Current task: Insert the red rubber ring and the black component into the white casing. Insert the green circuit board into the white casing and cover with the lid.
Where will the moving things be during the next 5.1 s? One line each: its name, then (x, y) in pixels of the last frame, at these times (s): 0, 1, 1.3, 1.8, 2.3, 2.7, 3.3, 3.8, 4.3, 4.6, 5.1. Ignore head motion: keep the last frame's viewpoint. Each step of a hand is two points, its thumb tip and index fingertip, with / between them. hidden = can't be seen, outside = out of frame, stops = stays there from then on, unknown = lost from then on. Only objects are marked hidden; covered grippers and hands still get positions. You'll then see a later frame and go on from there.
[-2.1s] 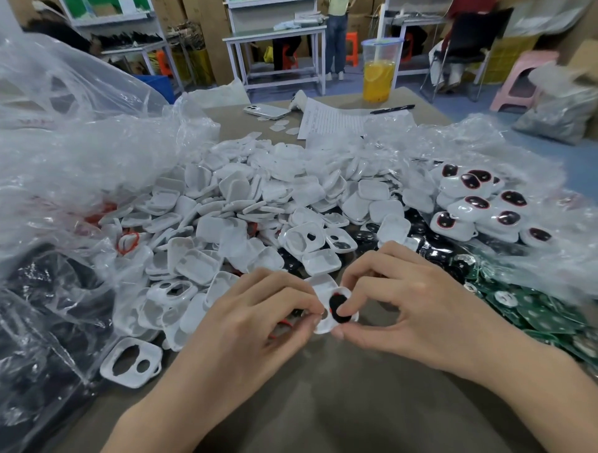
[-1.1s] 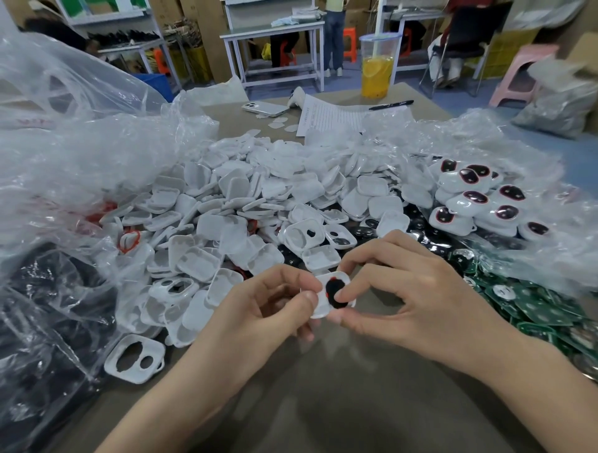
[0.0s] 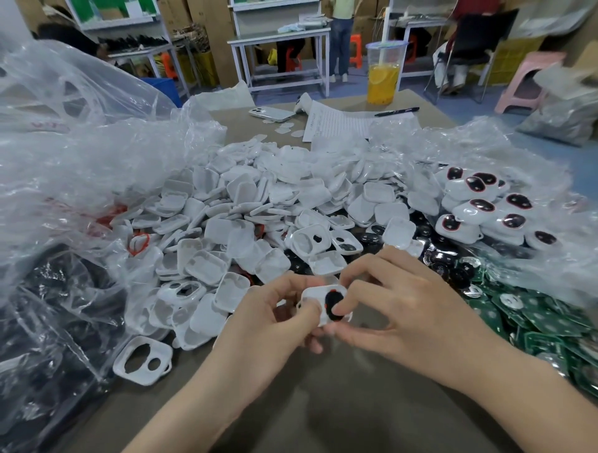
white casing with black and red insert: (325, 305) (330, 321) stops
empty white casing with two holes: hidden hidden hidden (399, 280) (399, 284) (402, 303) (411, 306) (408, 279) (384, 268) (379, 273) (385, 278)
left hand: (318, 299)/(332, 286) (280, 266)/(294, 264) (270, 266)/(281, 259) (294, 292)/(292, 276) (311, 298)/(305, 280) (293, 286)/(297, 287) (296, 293)/(297, 285) (209, 218)/(272, 247) (239, 231)/(271, 246) (270, 251)/(276, 281) (260, 249)/(230, 301)
right hand: (328, 321)/(345, 311) (335, 345)/(343, 334) (335, 336)/(328, 291) (395, 249)/(382, 242) (391, 255)/(374, 253) (384, 261)/(368, 260) (396, 253)/(374, 259) (395, 232)/(379, 227) (379, 246)/(366, 237) (373, 257)/(356, 251) (407, 250)/(384, 237)

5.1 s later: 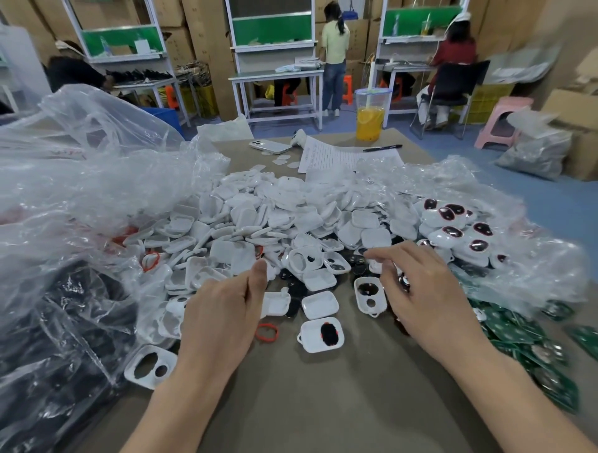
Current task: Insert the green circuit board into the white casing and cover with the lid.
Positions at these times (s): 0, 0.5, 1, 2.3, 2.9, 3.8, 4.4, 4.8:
translucent silicone pad: hidden hidden hidden (223, 248) (226, 241) (276, 264) (290, 270) (292, 271)
left hand: (261, 266)/(234, 311) (269, 290)/(263, 310) (242, 348)/(240, 346) (215, 258)/(218, 249) (201, 239)/(214, 246) (277, 272)/(272, 279) (281, 275)/(285, 269) (288, 278)/(278, 287)
right hand: (387, 268)/(367, 258) (400, 317)/(389, 293) (379, 323)/(368, 305) (223, 232)/(219, 259) (251, 227)/(249, 243) (278, 264)/(274, 251) (299, 269)/(290, 256) (302, 267)/(298, 260)

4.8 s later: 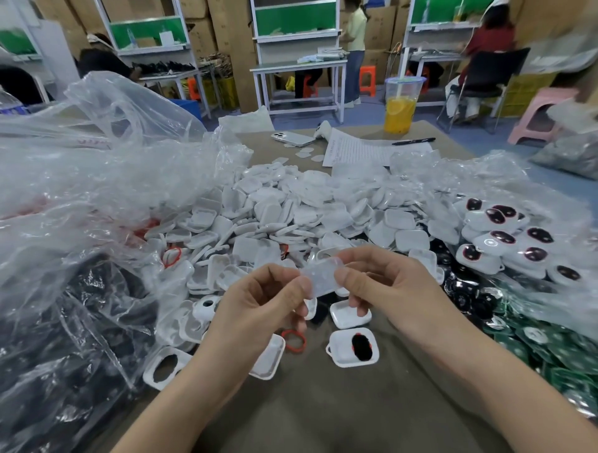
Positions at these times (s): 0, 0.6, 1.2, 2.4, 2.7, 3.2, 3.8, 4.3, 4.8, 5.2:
translucent silicone pad: (322, 276) (328, 270) (337, 278) (355, 332) (356, 343) stops
left hand: (319, 284)/(306, 293) (321, 284)/(326, 256) (321, 286)/(324, 259) (344, 337)/(345, 339) (348, 346)/(347, 348) (352, 349)/(351, 351) (352, 343)/(356, 351) (342, 330)/(327, 360) (344, 333)/(325, 359) (348, 328)/(342, 352)
right hand: (335, 272)/(331, 265) (345, 258)/(331, 284) (350, 266)/(342, 272) (381, 351)/(370, 316) (375, 370)/(360, 318) (370, 368)/(357, 326) (372, 368)/(368, 362) stops

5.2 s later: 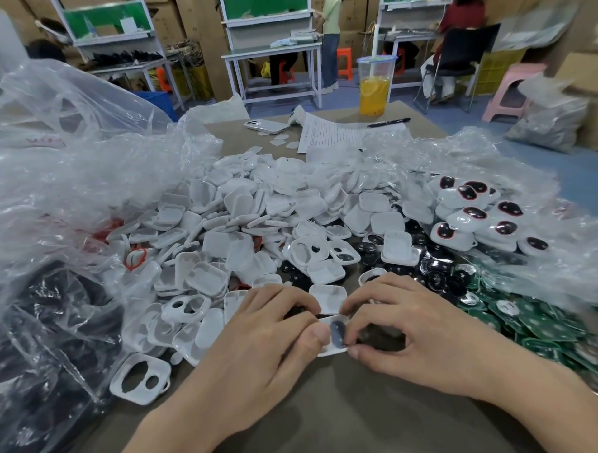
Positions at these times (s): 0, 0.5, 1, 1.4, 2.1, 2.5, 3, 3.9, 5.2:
left hand: (322, 318)/(319, 342) (321, 312)/(316, 344) (316, 314)/(330, 344) (308, 299)/(316, 316) (321, 322)/(323, 330) (312, 310)/(314, 298) (303, 304)/(307, 285) (308, 283)/(303, 276) (305, 283)/(303, 276)
right hand: (349, 355)/(347, 346) (349, 353)/(337, 341) (348, 355)/(338, 342) (348, 353)/(338, 343) (344, 354)/(343, 343) (359, 302)/(348, 284) (382, 258)/(373, 242) (364, 244)/(359, 226) (442, 293)/(413, 282)

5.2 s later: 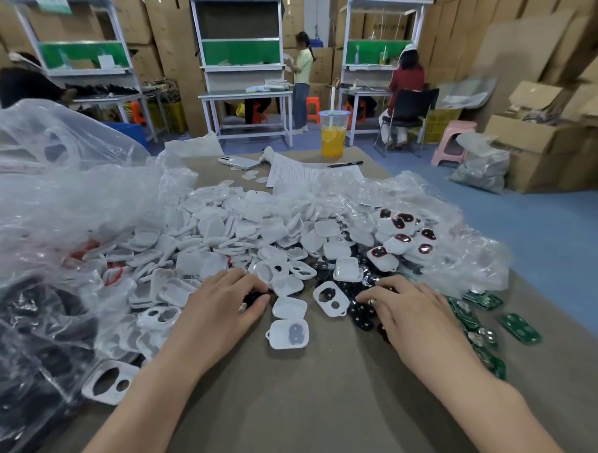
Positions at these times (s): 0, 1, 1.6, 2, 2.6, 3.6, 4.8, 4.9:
green circuit board: hidden (333, 266) (295, 270) (291, 266) (286, 271) (290, 270) (285, 317) (286, 320)
left hand: (266, 295)/(265, 289) (262, 275)/(260, 277) (293, 284)/(292, 271) (278, 276)/(289, 264) (279, 279)/(290, 263) (285, 283)/(283, 271) (284, 327)/(289, 319) (286, 331)/(291, 323)
right hand: (376, 299)/(355, 292) (335, 254)/(331, 264) (301, 259)/(294, 256) (293, 268)/(291, 260) (292, 272)/(288, 258) (303, 275)/(295, 265) (305, 333)/(298, 304) (306, 351)/(295, 310)

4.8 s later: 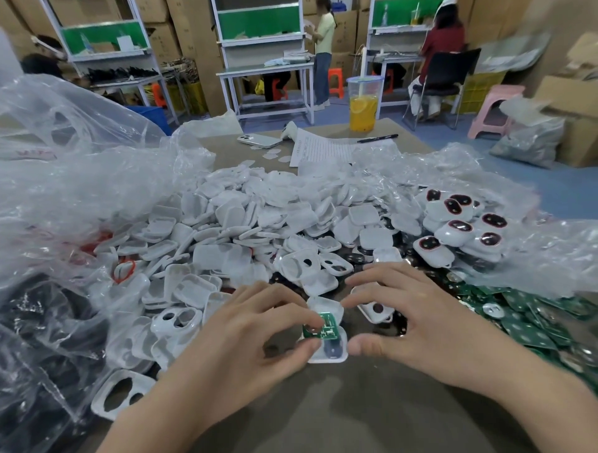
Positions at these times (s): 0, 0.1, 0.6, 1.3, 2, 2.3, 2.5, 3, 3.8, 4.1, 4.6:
green circuit board: (320, 327) (322, 331) (327, 343) (329, 343) (328, 344) (328, 343) (328, 343) (327, 345) (327, 344) (325, 344) (331, 342)
left hand: (320, 342)/(325, 330) (322, 346)/(327, 334) (326, 356)/(330, 344) (328, 353)/(336, 342) (327, 350)/(338, 342) (327, 351)/(338, 345) (326, 351)/(339, 343) (316, 322)/(326, 330) (317, 322)/(324, 346) (314, 318)/(314, 349) (327, 335)/(331, 354)
right hand: (348, 352)/(335, 310) (350, 376)/(331, 316) (342, 372)/(327, 326) (343, 371)/(328, 331) (344, 370)/(328, 329) (344, 371)/(328, 328) (342, 367)/(329, 331) (338, 370)/(336, 340) (338, 369)/(333, 346) (337, 368)/(328, 348) (339, 370)/(330, 326)

